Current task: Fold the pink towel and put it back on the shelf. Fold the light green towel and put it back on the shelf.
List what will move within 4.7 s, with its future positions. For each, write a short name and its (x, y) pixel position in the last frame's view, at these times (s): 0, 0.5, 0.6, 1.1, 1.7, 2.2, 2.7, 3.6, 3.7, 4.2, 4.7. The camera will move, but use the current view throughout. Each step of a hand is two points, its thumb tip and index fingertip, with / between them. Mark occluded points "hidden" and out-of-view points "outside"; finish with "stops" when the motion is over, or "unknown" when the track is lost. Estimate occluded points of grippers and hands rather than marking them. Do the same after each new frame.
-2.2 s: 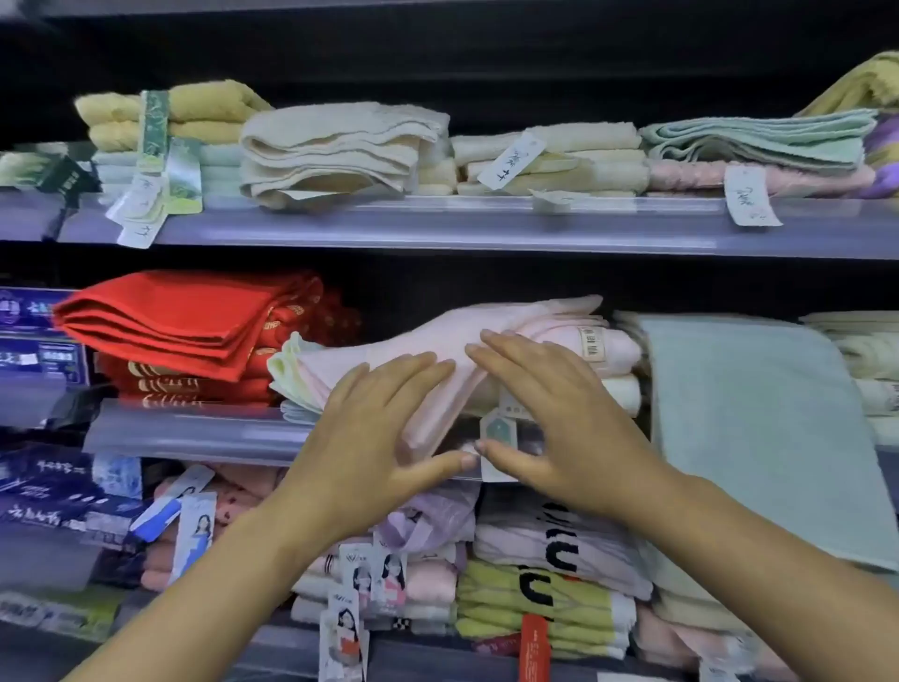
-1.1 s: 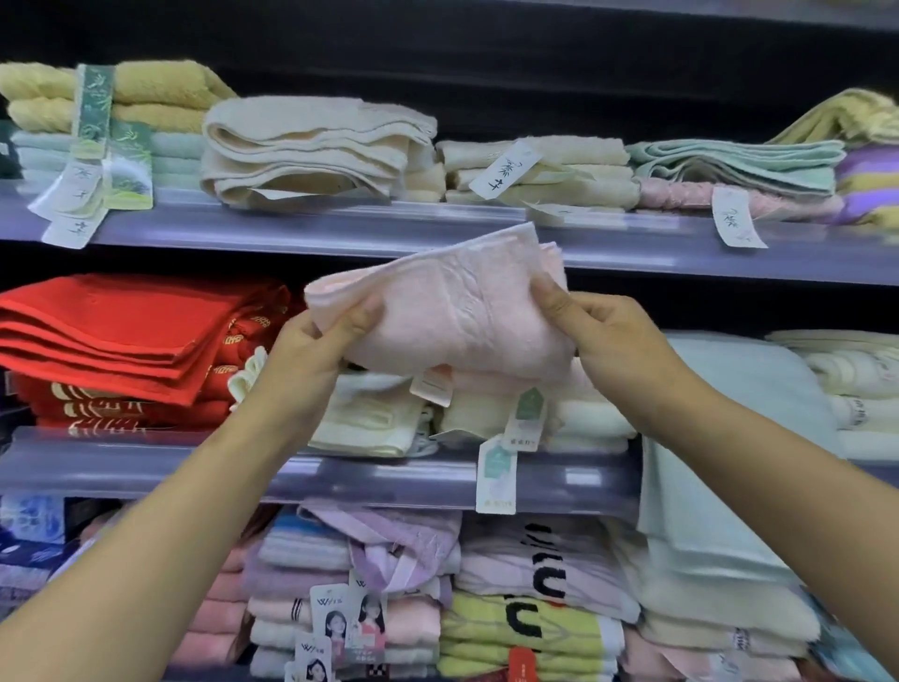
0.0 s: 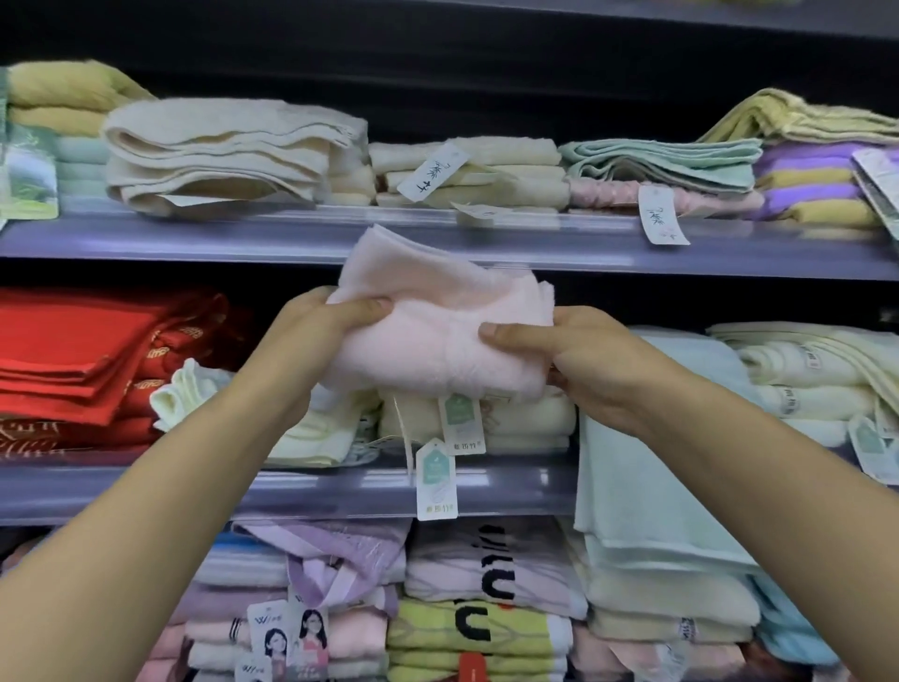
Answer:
pink towel: (441, 321) (442, 329) (443, 321) (444, 322) (454, 310) (461, 316) (464, 321) (474, 317) stops
light green towel: (660, 464) (660, 464) (660, 464) (660, 464) (660, 464) (660, 464) (660, 464) (660, 464) (660, 464) (660, 464) (689, 449)
left hand: (388, 304)/(382, 303) (388, 280)/(396, 292) (393, 266)/(398, 280) (374, 293)/(366, 293) (394, 291)/(391, 283) (414, 299)/(410, 290) (420, 303)/(412, 294) (618, 419)/(612, 381) (633, 437)/(618, 393) (643, 429)/(640, 392) (619, 395)/(654, 389)
right hand: (484, 333)/(486, 337) (502, 294)/(502, 300) (506, 286)/(503, 292) (512, 276)/(524, 319) (504, 306)/(512, 295) (515, 316)/(513, 307) (520, 330)/(516, 320) (826, 393)/(784, 359) (839, 420)/(797, 379) (813, 471)/(765, 406) (816, 430)/(751, 404)

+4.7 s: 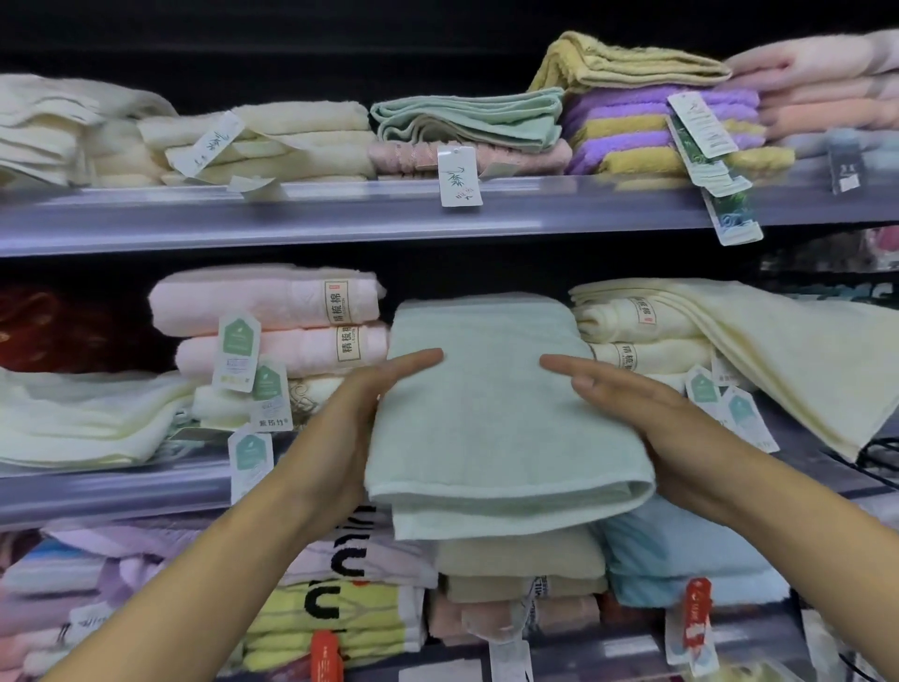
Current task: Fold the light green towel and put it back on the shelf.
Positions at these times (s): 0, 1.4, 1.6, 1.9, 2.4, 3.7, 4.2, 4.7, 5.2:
light green towel: (499, 415) (493, 285) (490, 291) (492, 304) (496, 303) (498, 299) (488, 299) stops
left hand: (399, 368)/(447, 358) (430, 290)/(415, 297) (441, 310)/(435, 313) (408, 287)/(402, 313) (428, 251)/(407, 267) (442, 284)/(427, 271) (440, 289)/(414, 265) (444, 298)/(436, 266) (443, 304)/(433, 271)
right hand: (576, 387)/(537, 365) (555, 263)/(565, 313) (534, 274)/(562, 305) (537, 273)/(556, 295) (535, 267)/(542, 278) (542, 292)/(537, 270) (532, 297)/(528, 272) (543, 309)/(544, 278) (549, 322)/(547, 292)

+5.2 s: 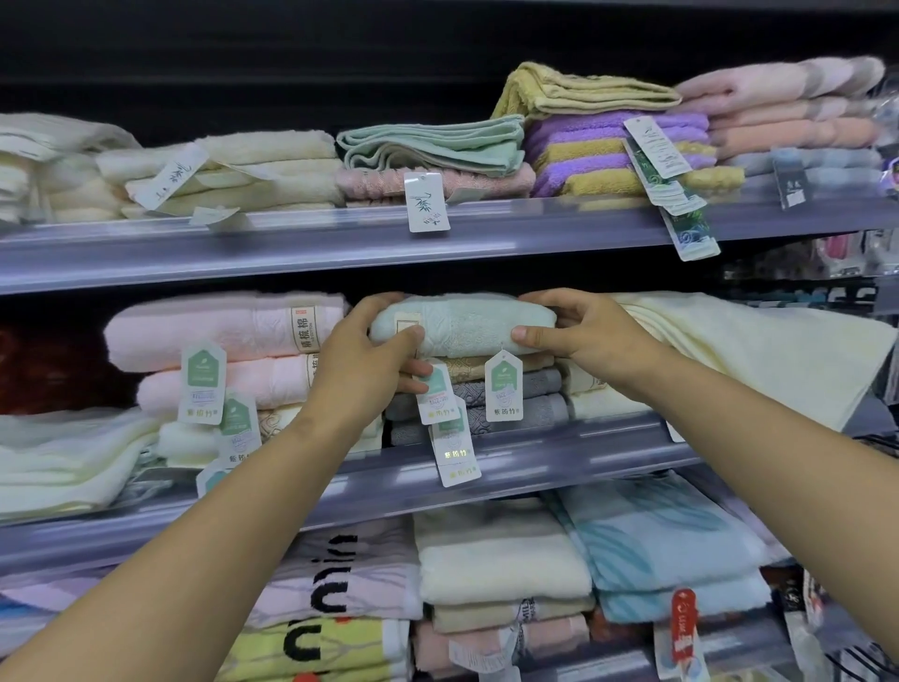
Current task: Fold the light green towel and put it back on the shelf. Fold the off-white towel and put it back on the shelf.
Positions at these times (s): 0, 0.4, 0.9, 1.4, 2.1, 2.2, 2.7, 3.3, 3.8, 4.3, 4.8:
off-white towel: (770, 347) (770, 347) (770, 347) (770, 347) (770, 347) (770, 347) (770, 347) (806, 282) (788, 280) (726, 317) (698, 296)
left hand: (416, 328)/(405, 294) (413, 320)/(400, 287) (397, 294)/(395, 269) (546, 401)/(546, 338) (777, 386)/(728, 316) (784, 391)/(736, 318) (737, 419)/(755, 343) (731, 304)/(704, 340) (730, 299)/(700, 348) (737, 344)/(713, 337) (706, 279)/(683, 302)
right hand: (523, 340)/(520, 311) (516, 324)/(517, 292) (539, 317)/(550, 284) (654, 385)/(662, 308) (887, 391)/(871, 311) (885, 395)/(871, 315) (857, 412)/(821, 352) (890, 280)/(893, 261) (875, 289)/(800, 276) (756, 294)/(743, 299) (711, 259)/(700, 274)

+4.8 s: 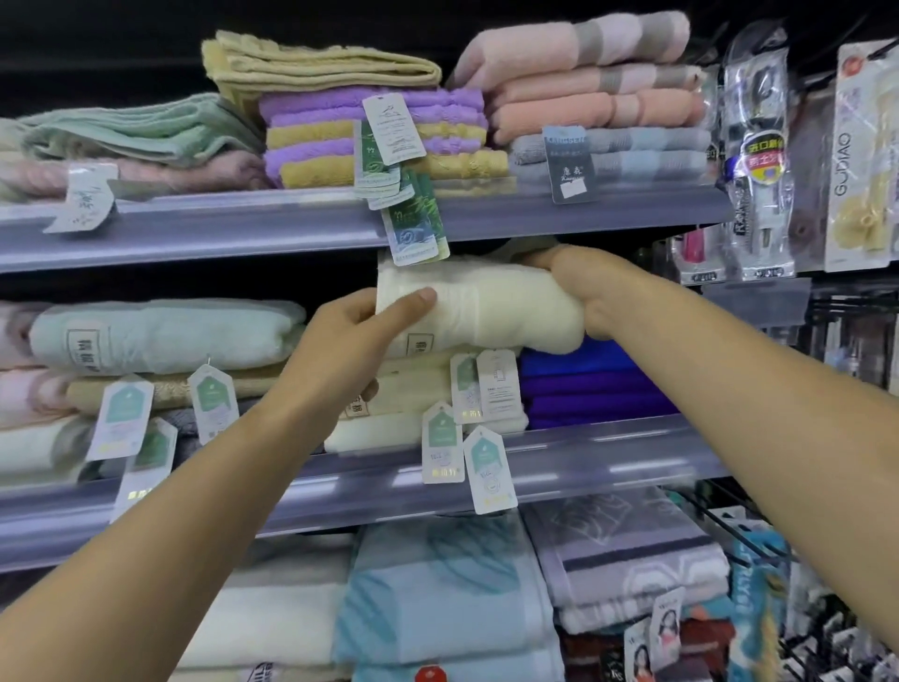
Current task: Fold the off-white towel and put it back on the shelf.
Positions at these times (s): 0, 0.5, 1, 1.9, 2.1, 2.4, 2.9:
off-white towel: (480, 307) (445, 291) (443, 294) (413, 293) (412, 300) (416, 303) (416, 306)
left hand: (426, 288)/(427, 315) (370, 255)/(365, 283) (368, 277)/(344, 270) (338, 288)/(342, 273) (339, 290)/(339, 270) (350, 299)/(359, 279) (353, 306)/(343, 284)
right hand: (515, 263)/(504, 280) (509, 266)/(512, 287) (511, 288)/(513, 298) (468, 284)/(465, 273) (471, 282)/(469, 281) (471, 290)/(470, 277) (471, 309)/(471, 280)

